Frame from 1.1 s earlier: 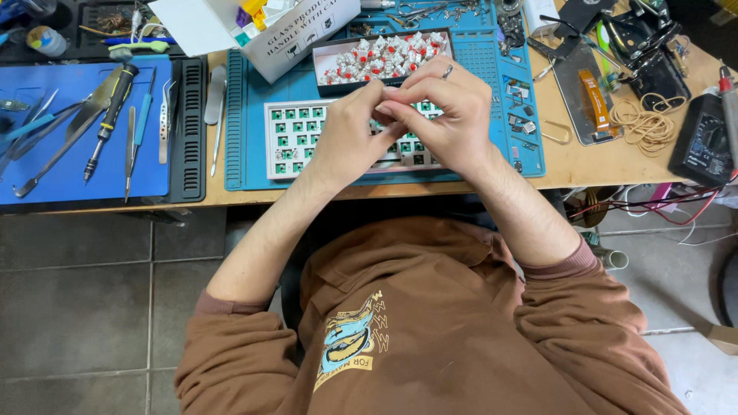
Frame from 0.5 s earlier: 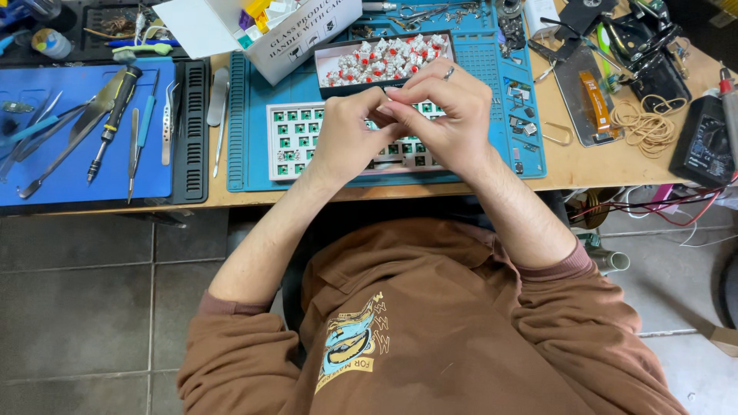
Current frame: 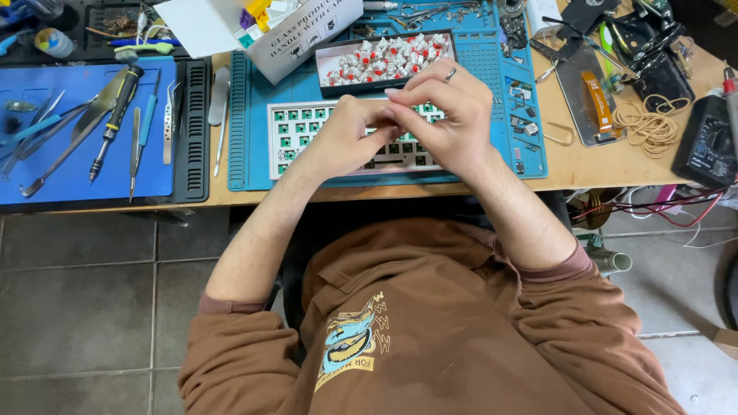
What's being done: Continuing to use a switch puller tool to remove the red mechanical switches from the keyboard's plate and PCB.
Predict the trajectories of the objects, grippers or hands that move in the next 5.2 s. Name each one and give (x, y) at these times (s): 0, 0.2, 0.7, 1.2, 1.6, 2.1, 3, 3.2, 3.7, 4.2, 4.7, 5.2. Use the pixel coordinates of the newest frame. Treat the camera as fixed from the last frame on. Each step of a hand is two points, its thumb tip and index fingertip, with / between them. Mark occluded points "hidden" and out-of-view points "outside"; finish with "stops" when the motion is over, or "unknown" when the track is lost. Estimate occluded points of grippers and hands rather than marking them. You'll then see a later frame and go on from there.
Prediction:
black precision screwdriver: (390, 106) (379, 117) (396, 112) (480, 87) (695, 56) (697, 60) (416, 124) (374, 132) (357, 141) (358, 141) (356, 142) (326, 139)
left hand: (408, 135)/(415, 123) (399, 139)/(398, 120) (394, 149)/(390, 143) (398, 143)/(395, 143) (500, 96)/(489, 104) (492, 90)/(482, 94) (333, 118)/(336, 119) (320, 126)/(324, 123) (363, 167)/(377, 148) (370, 163)/(375, 158) (374, 164)/(368, 153) (276, 123)/(290, 125)
right hand: (385, 107)/(395, 108) (378, 120)/(392, 104) (395, 117)/(394, 97) (471, 96)/(503, 68) (701, 52)/outside (720, 54)/outside (404, 135)/(421, 109) (361, 148)/(366, 120) (350, 153)/(360, 137) (358, 147)/(359, 139) (358, 150)/(358, 143) (320, 145)/(335, 126)

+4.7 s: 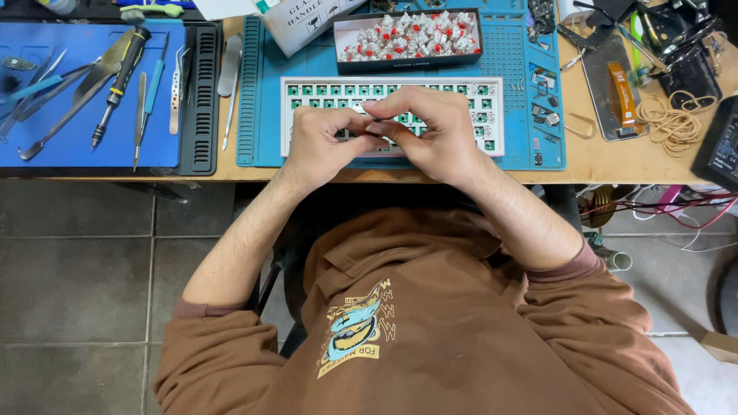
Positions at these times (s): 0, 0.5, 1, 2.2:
black precision screwdriver: (371, 119) (341, 112) (300, 109) (292, 109)
left hand: (386, 144)/(381, 132) (289, 93)/(302, 97) (254, 98)/(266, 97) (312, 137)/(300, 127)
right hand: (372, 127)/(373, 119) (334, 119)/(351, 99) (285, 120)/(293, 101) (279, 123)/(282, 114)

